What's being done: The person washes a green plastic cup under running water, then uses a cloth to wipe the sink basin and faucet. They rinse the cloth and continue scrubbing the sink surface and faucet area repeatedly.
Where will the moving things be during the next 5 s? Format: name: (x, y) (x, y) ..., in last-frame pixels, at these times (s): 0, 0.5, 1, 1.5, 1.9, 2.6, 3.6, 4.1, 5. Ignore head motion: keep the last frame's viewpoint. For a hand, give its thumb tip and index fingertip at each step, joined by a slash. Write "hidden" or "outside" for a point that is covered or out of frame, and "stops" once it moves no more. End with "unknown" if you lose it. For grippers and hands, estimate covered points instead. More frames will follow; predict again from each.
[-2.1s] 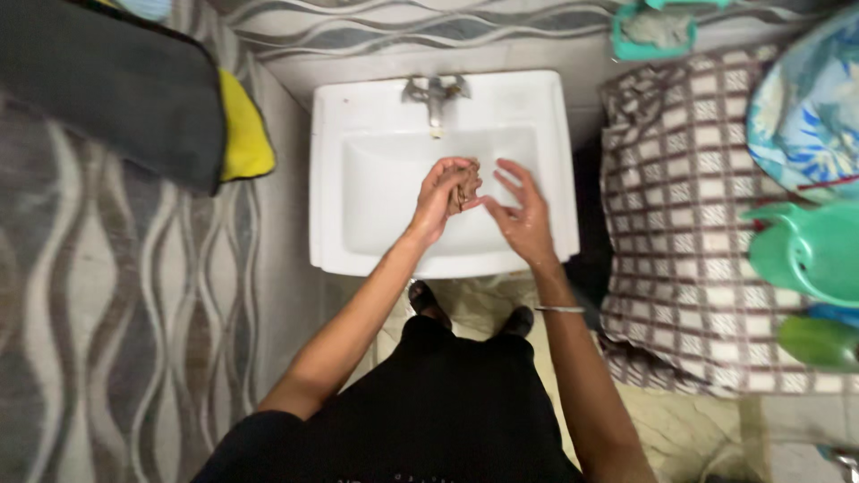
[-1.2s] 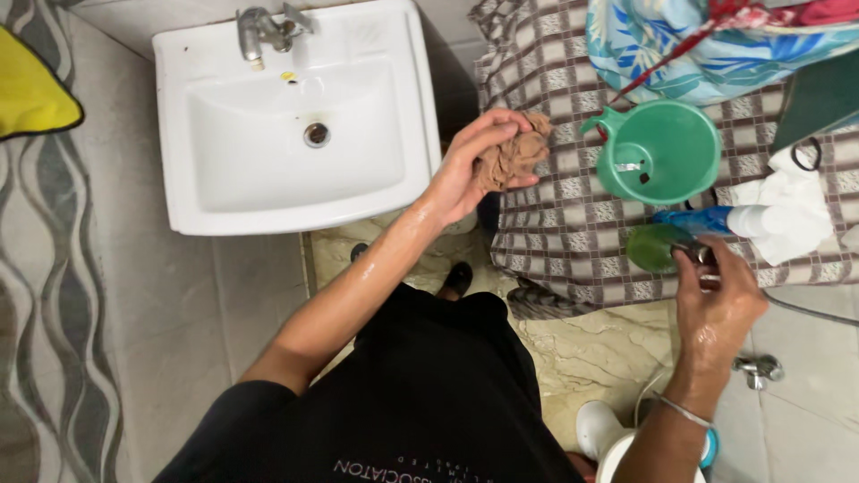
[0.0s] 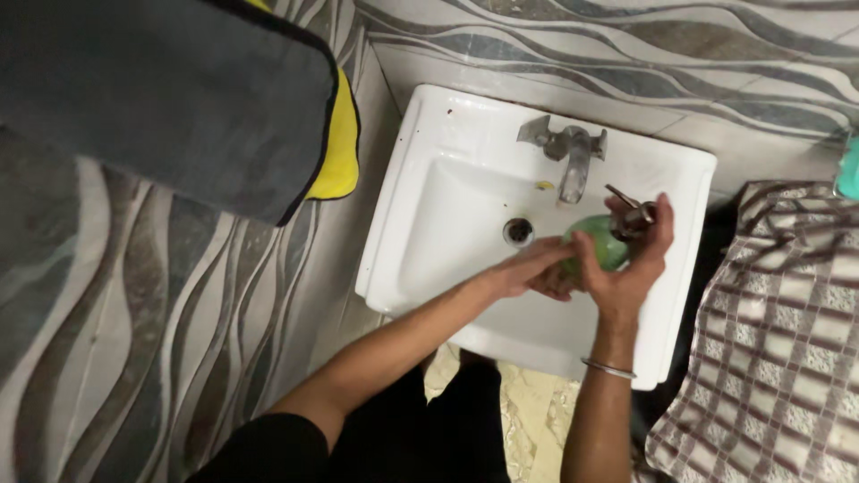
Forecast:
brown cloth rag: (553, 280) (600, 265) (569, 248) (535, 226) (532, 216) (647, 277) (645, 308) (622, 359) (677, 386)
green soap pump bottle: (603, 241) (628, 215) (588, 181) (536, 164) (530, 163) (677, 219) (711, 265) outside outside
left hand: (583, 241)/(588, 266) (606, 196)/(637, 248) (561, 171)/(615, 212) (514, 144)/(577, 193) (507, 132)/(578, 181) (660, 200)/(695, 258) (701, 278)/(664, 319) (656, 360)/(644, 356) (698, 375)/(701, 372)
right hand: (578, 233)/(664, 198) (629, 168)/(656, 142) (575, 123)/(598, 69) (515, 97)/(523, 48) (520, 85)/(528, 6) (693, 144)/(724, 119) (709, 241)/(744, 230) (818, 469)/outside outside

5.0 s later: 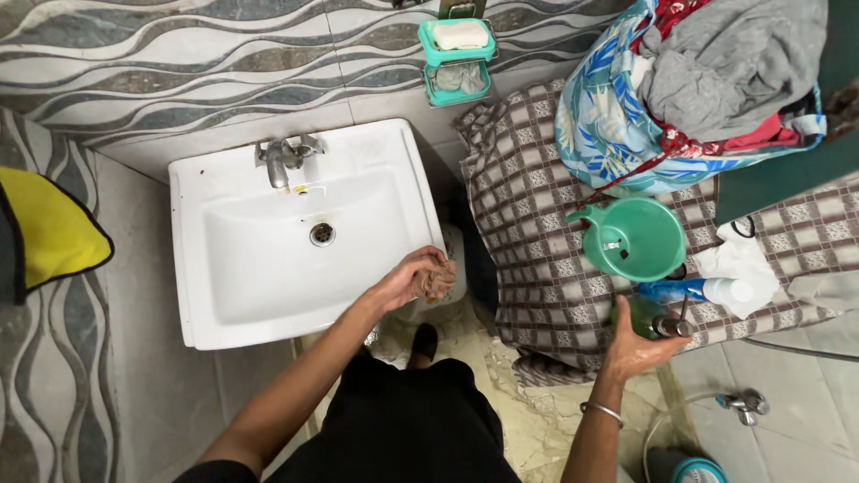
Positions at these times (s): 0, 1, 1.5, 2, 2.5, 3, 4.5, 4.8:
brown cloth rag: (434, 280) (361, 170) (353, 153) (320, 171) (376, 139) (313, 165) (316, 160) (329, 156)
left hand: (438, 264)/(444, 261) (272, 221)/(290, 210) (296, 163)/(301, 173) (288, 160)/(288, 171) (287, 159)/(285, 171) (286, 158)/(285, 171) (318, 201)/(315, 178) (318, 202)/(318, 179)
right hand: (619, 298)/(685, 322) (347, 173)/(346, 154) (333, 176)/(330, 149) (327, 183)/(316, 173) (354, 163)/(348, 147) (329, 169)/(314, 156) (342, 167)/(317, 150) (339, 169)/(326, 154)

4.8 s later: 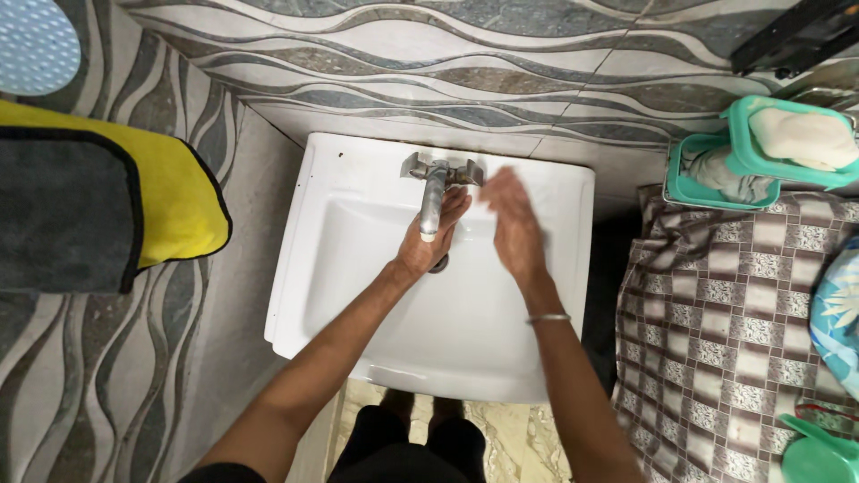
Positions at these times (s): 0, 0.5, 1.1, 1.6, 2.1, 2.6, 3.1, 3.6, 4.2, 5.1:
brown cloth rag: (499, 189) (537, 209) (493, 190) (546, 206) (480, 167) (506, 211) (555, 216) (557, 255) (543, 354) (549, 233)
right hand: (504, 209)/(498, 187) (533, 213)/(536, 190) (512, 196)/(507, 179) (522, 195)/(506, 185) (500, 181)/(499, 146) (498, 167)/(491, 147) (574, 173)/(563, 170) (548, 248)/(581, 204) (542, 335)/(558, 320) (538, 253)/(563, 222)

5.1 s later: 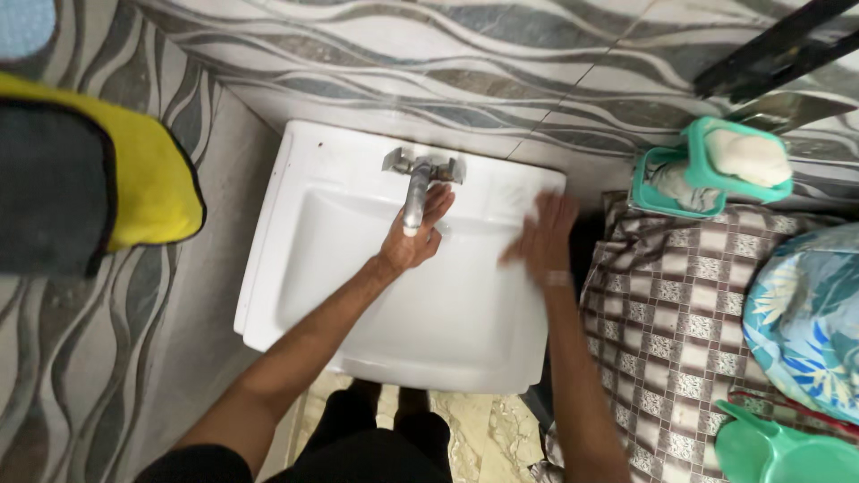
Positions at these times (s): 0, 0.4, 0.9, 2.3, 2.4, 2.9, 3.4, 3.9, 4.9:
brown cloth rag: (529, 235) (515, 240) (353, 195) (388, 160) (393, 158) (415, 141) (413, 144) (411, 146) (459, 174)
left hand: (433, 229)/(453, 197) (427, 232)/(438, 197) (356, 215)/(349, 193) (387, 159)/(401, 140) (384, 160)/(401, 143) (416, 133)/(422, 152) (418, 136)/(414, 149) (374, 131)/(403, 136) (350, 179)/(365, 173)
right hand: (517, 254)/(542, 225) (482, 270)/(524, 217) (360, 203)/(356, 191) (422, 238)/(420, 222) (443, 232)/(438, 219) (434, 142)/(424, 133) (432, 140)/(427, 143) (438, 132)/(432, 150) (450, 172)/(459, 160)

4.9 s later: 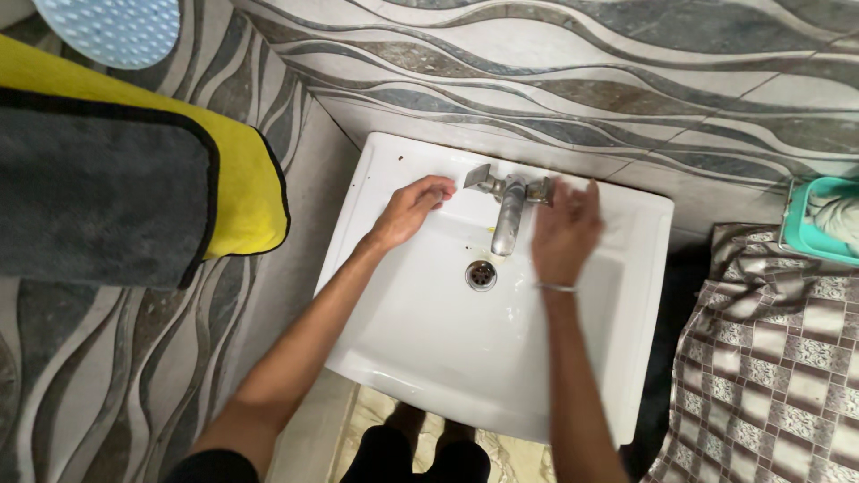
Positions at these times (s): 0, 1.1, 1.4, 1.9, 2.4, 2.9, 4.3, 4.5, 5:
brown cloth rag: (564, 199) (416, 197) (446, 167) (462, 169) (399, 152) (371, 144) (396, 154) (455, 177) (434, 168)
left hand: (436, 195)/(451, 190) (421, 206)/(426, 187) (433, 188)/(450, 165) (428, 191)/(447, 164) (419, 182)/(421, 163) (401, 170)/(413, 154) (415, 188)/(420, 168) (433, 193)/(444, 179) (425, 189)/(446, 174)
right hand: (553, 196)/(564, 183) (428, 235)/(433, 208) (464, 256)/(461, 238) (469, 270)/(461, 260) (481, 281)/(471, 275) (485, 287)/(474, 284) (472, 298)/(462, 298) stops

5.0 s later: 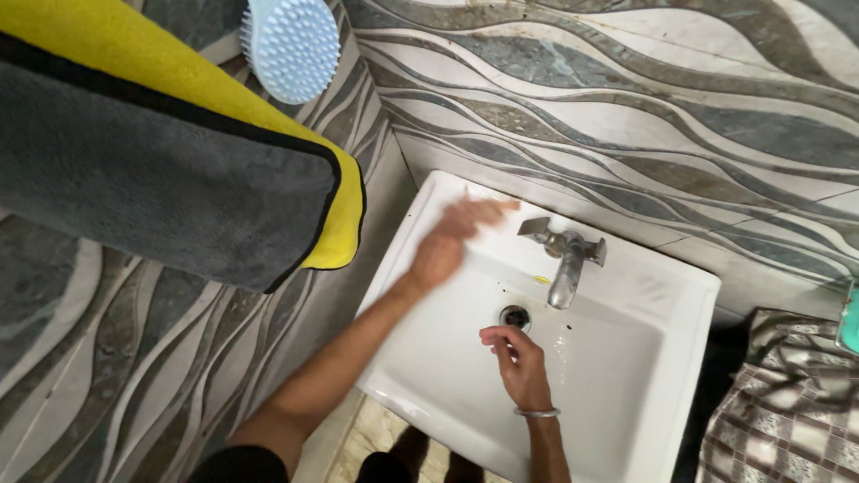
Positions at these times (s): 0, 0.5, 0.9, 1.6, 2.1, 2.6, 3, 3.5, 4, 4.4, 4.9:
brown cloth rag: (486, 211) (444, 182) (468, 194) (392, 255) (357, 317) (354, 306) (388, 298) (395, 332) (392, 257) (396, 251) (389, 249)
left hand: (473, 228)/(497, 218) (456, 227)/(479, 208) (467, 234)/(483, 209) (401, 307)/(407, 275) (351, 302)/(354, 300) (338, 311)/(334, 288) (343, 319)/(341, 299) (370, 324)/(370, 298) (375, 333)/(377, 323) (404, 298)/(441, 305) (454, 383)/(485, 382)
right hand: (499, 337)/(488, 334) (499, 321)/(490, 318) (490, 285)/(486, 266) (385, 273)/(390, 248) (348, 323)/(351, 296) (353, 321)/(360, 278) (367, 302)/(394, 257) (365, 369)/(381, 335) (399, 277)/(398, 254) (396, 261)/(412, 229) (384, 257)/(407, 225)

